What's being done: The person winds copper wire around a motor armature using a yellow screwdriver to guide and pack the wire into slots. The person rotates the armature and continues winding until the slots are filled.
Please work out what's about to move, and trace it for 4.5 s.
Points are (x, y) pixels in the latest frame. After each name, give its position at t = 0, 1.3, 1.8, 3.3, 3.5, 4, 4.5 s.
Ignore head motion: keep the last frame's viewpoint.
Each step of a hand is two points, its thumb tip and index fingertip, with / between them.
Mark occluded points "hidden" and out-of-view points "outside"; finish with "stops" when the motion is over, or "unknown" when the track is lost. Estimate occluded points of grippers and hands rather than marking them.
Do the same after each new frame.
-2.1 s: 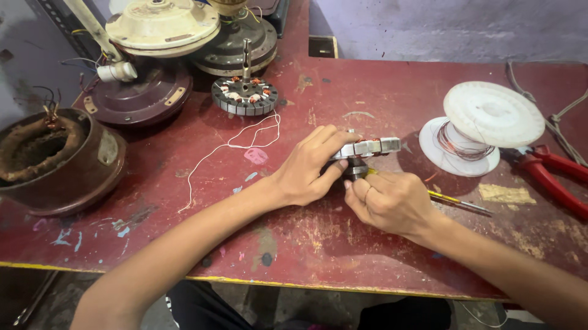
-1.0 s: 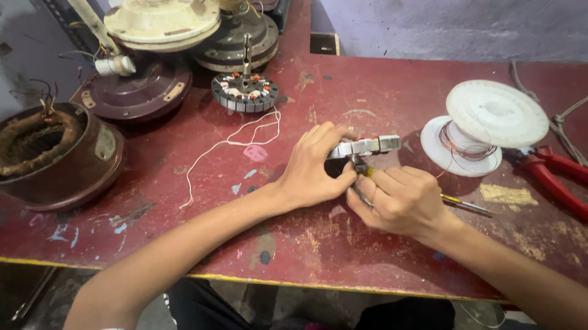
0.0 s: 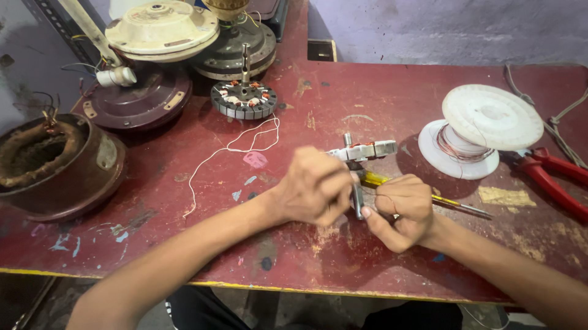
thin copper wire: (388, 199) (371, 116) (369, 113) (383, 90) (385, 93) (391, 93) (399, 143)
left hand: (352, 188)/(356, 175) (368, 213)/(360, 187) (362, 215)/(357, 165) (356, 166)/(355, 139) (355, 167)/(352, 141) (362, 165)/(357, 142) (353, 165)/(351, 140)
right hand: (365, 209)/(388, 220) (358, 135)/(375, 124) (355, 133)/(378, 120) (352, 85)/(380, 91) (358, 85)/(383, 95) (364, 78)/(387, 91) (398, 149)/(401, 155)

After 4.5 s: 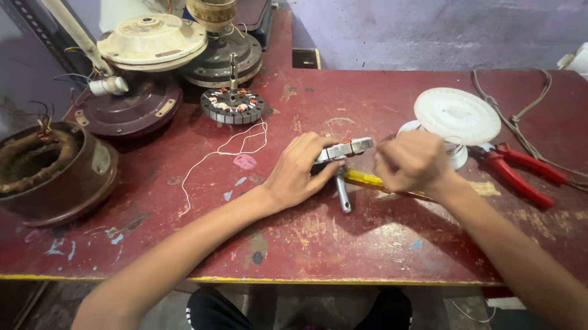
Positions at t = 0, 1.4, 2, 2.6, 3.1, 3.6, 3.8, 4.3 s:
yellow screwdriver: (386, 184) (472, 146) (450, 194) (452, 192) (452, 200) (452, 173) (452, 167) (437, 194)
thin copper wire: (381, 144) (384, 107) stops
right hand: (380, 149)/(383, 155) (506, 153)/(498, 147) (450, 200)/(473, 183) (436, 188)/(465, 176) (441, 201)/(461, 179) (434, 170)/(452, 160) (431, 152)/(438, 155) (418, 177)/(431, 177)

